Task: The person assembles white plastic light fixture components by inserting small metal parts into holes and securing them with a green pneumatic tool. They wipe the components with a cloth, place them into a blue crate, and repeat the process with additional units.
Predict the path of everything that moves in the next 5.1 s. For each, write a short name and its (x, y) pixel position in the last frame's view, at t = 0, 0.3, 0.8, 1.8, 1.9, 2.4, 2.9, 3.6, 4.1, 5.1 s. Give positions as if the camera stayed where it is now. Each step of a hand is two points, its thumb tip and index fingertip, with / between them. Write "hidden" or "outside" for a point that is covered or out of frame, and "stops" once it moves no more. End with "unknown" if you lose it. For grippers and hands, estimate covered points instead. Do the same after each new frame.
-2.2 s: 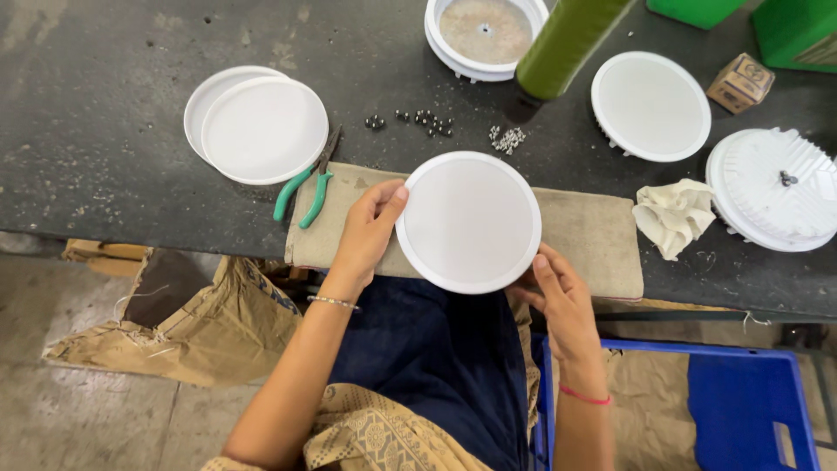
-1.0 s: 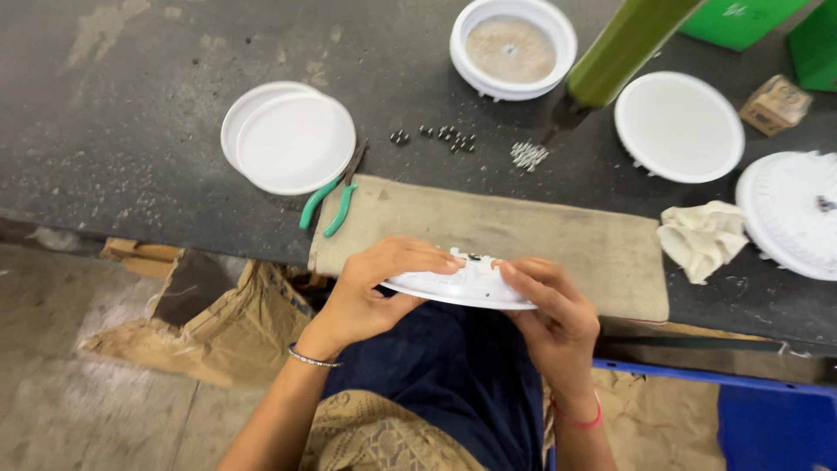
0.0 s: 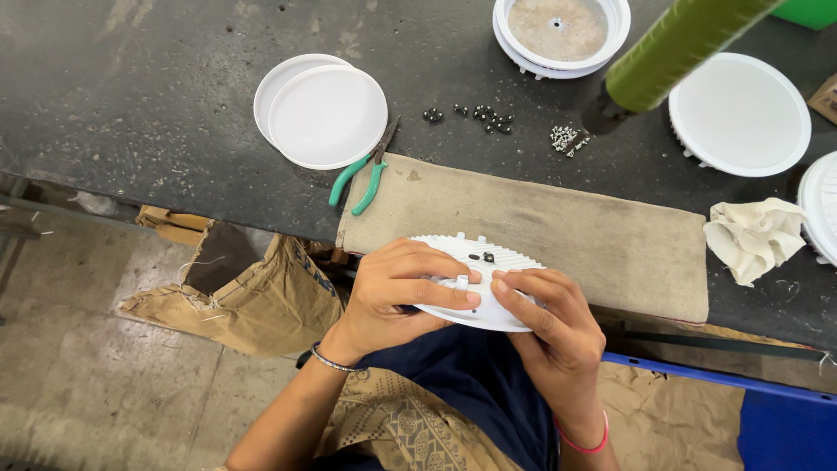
white round light fixture with diffuser: (476, 283) (475, 283) (476, 284) (475, 284) (475, 284) (476, 287) (475, 287) (474, 286) (480, 274) (483, 228)
left hand: (462, 323)/(472, 301) (466, 322)/(471, 301) (459, 325)/(467, 302) (443, 310)/(468, 304) (440, 310)/(468, 304) (445, 316)/(469, 306) (450, 320)/(470, 307) (449, 323)/(470, 308) (460, 297)/(483, 285) (456, 234)/(456, 210)
right hand: (497, 315)/(497, 284) (496, 317)/(496, 284) (494, 319)/(497, 286) (496, 318)/(497, 284) (495, 317)/(497, 284) (495, 319)/(497, 288) (495, 320)/(497, 288) (494, 320)/(498, 288) (504, 301)/(513, 263) (542, 255)/(553, 237)

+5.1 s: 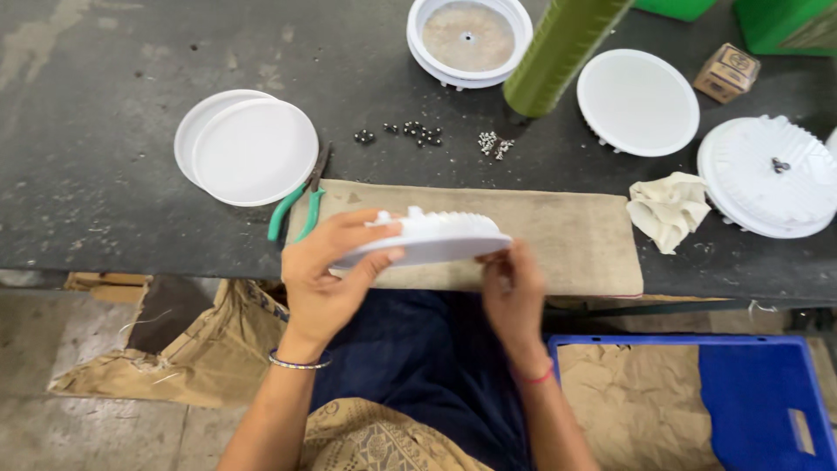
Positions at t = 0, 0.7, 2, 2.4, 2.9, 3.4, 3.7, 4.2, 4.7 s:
white round light fixture with diffuser: (421, 239) (463, 268) (451, 287) (454, 287) (460, 282) (465, 280) (468, 279) (462, 262) (460, 257)
green pneumatic screwdriver: (560, 50) (560, 50) (560, 50) (560, 50) (560, 50) (560, 50) (560, 50) (560, 50) (720, 86)
small silver screw: hidden hidden (490, 306) (493, 307) (493, 294) (484, 284) (484, 283) (474, 272) (465, 261)
left hand: (397, 249)/(392, 227) (443, 289)/(454, 269) (459, 311)/(467, 264) (464, 312)/(470, 264) (468, 306)/(470, 258) (463, 299)/(472, 267) (463, 296)/(473, 274) (443, 285)/(451, 262) (445, 276)/(451, 243)
right hand: (490, 255)/(497, 236) (499, 156)/(513, 159) (507, 308)/(495, 297) (508, 309)/(497, 297) (507, 290)/(493, 275) (496, 281)/(492, 269) (493, 280)/(492, 267) (614, 56)/(677, 20) (709, 37)/(665, 123)

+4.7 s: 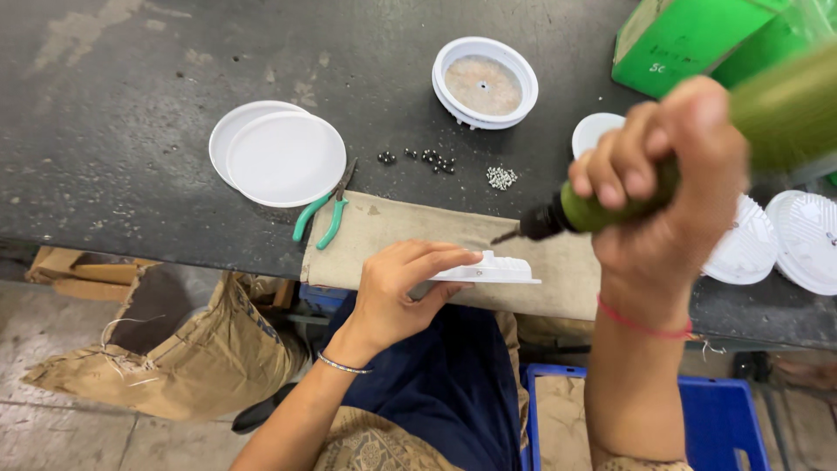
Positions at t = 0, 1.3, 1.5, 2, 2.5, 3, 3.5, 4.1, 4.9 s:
white round light fixture with diffuser: (476, 270) (472, 267) (476, 257) (471, 279) (446, 240) (458, 286) (447, 301) (453, 299) (458, 298)
green pneumatic screwdriver: (706, 150) (715, 216) (717, 209) (718, 136) (504, 68) stops
left hand: (459, 287)/(471, 256) (468, 283)/(478, 246) (470, 274)/(481, 238) (446, 293)/(470, 267) (385, 238)/(370, 209) (446, 304)/(457, 273) (424, 315)/(456, 305) (422, 322)/(451, 306) (433, 323)/(460, 306)
right hand: (697, 118)/(660, 173) (643, 189)/(634, 234) (616, 183)/(615, 225) (649, 148)/(640, 151) (461, 287)/(478, 257) (487, 299)/(490, 271) (469, 326)/(472, 288) (587, 224)/(594, 216) (512, 180)/(513, 178)

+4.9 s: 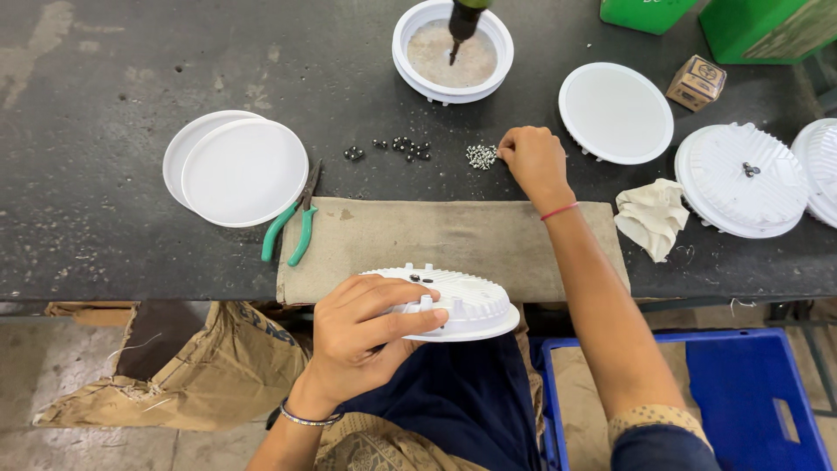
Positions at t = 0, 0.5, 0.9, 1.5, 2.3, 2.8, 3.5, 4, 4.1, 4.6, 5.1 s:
white round light fixture with diffuser: (438, 304) (432, 306) (436, 315) (440, 318) (449, 306) (441, 292) (439, 289) (442, 289) (438, 289) (451, 274) (444, 279)
green pneumatic screwdriver: (466, 18) (466, 18) (466, 18) (466, 18) (466, 18) (605, 5) (710, 233) (697, 235) (697, 235) (723, 196) (680, 44)
small silver screw: hidden hidden (522, 327) (495, 341) (478, 312) (452, 290) hidden hidden hidden hidden hidden
left hand: (416, 332)/(439, 314) (409, 331)/(441, 313) (441, 341)/(465, 319) (461, 342)/(474, 313) (455, 323)/(465, 297) (442, 305)/(439, 272) (439, 303)/(447, 278) (442, 303)/(449, 274) (440, 301)/(443, 264) (467, 285)/(453, 234) (438, 289)/(430, 252)
right hand: (501, 151)/(503, 149) (528, 154)/(525, 155) (536, 335)/(534, 322) (511, 346)/(505, 337) (509, 296)/(499, 284) (525, 45)/(545, 24) (740, 235)/(643, 283) (673, 225)/(621, 271) (654, 226)/(614, 271) (566, 202)/(577, 250) (577, 78)/(568, 95)

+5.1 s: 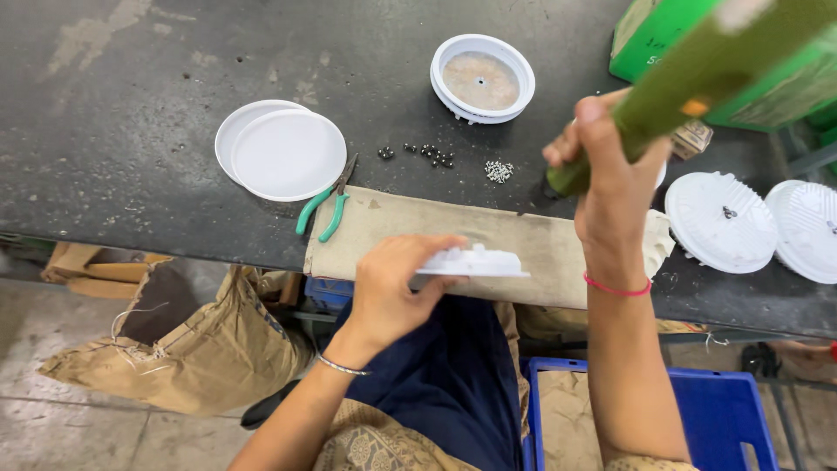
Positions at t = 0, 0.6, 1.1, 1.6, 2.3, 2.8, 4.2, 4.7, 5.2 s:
white round light fixture with diffuser: (466, 263) (492, 284) (565, 212) (634, 163) (618, 144) stops
green pneumatic screwdriver: (680, 89) (545, 46) (545, 46) (545, 46) (545, 46) (545, 46) (545, 46) (539, 52) (579, 158)
white ribbed fixture housing: (483, 76) (483, 76) (483, 76) (483, 76) (483, 76) (480, 76) (449, 247) (456, 253) (461, 251)
left hand: (456, 276)/(455, 240) (469, 298)/(490, 288) (423, 273)/(427, 229) (366, 268)/(364, 233) (379, 225)/(377, 196) (461, 124)/(469, 99) (396, 230)/(403, 212) (463, 306)/(422, 215) (471, 310)/(420, 216)
right hand: (600, 104)/(590, 118) (561, 269)/(508, 272) (616, 234)/(602, 220) (642, 168)/(651, 170) (579, 198)/(582, 190) (558, 217)/(551, 212) (556, 215)/(552, 215) (542, 76)/(593, 14) (524, 157)/(533, 176)

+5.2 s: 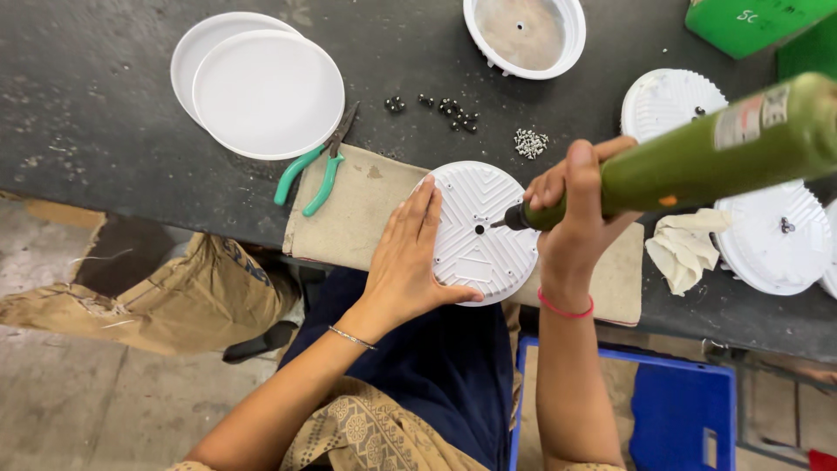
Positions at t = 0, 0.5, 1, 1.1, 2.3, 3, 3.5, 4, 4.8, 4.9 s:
green pneumatic screwdriver: (674, 167) (671, 179) (654, 166) (678, 164) (711, 186) (715, 321) (711, 315) (716, 314) (703, 245) (687, 197)
small black clip with screws: hidden hidden hidden hidden hidden hidden (461, 96) (474, 208) stops
left hand: (475, 301)/(430, 187) (479, 304)/(430, 187) (479, 301)/(432, 187) (479, 301)/(432, 187) (453, 220)/(439, 165) (439, 90)/(448, 86) (456, 100)/(459, 98) (466, 218)/(470, 208) (443, 240)/(477, 214) (445, 238)/(478, 211)
right hand: (582, 142)/(587, 169) (578, 149)/(579, 166) (563, 141)/(569, 158) (574, 139)/(578, 155) (631, 171)/(649, 178) (682, 293)/(699, 302) (668, 291)/(680, 302) (668, 287)/(687, 301) (637, 222)/(648, 229) (604, 180)/(612, 185)

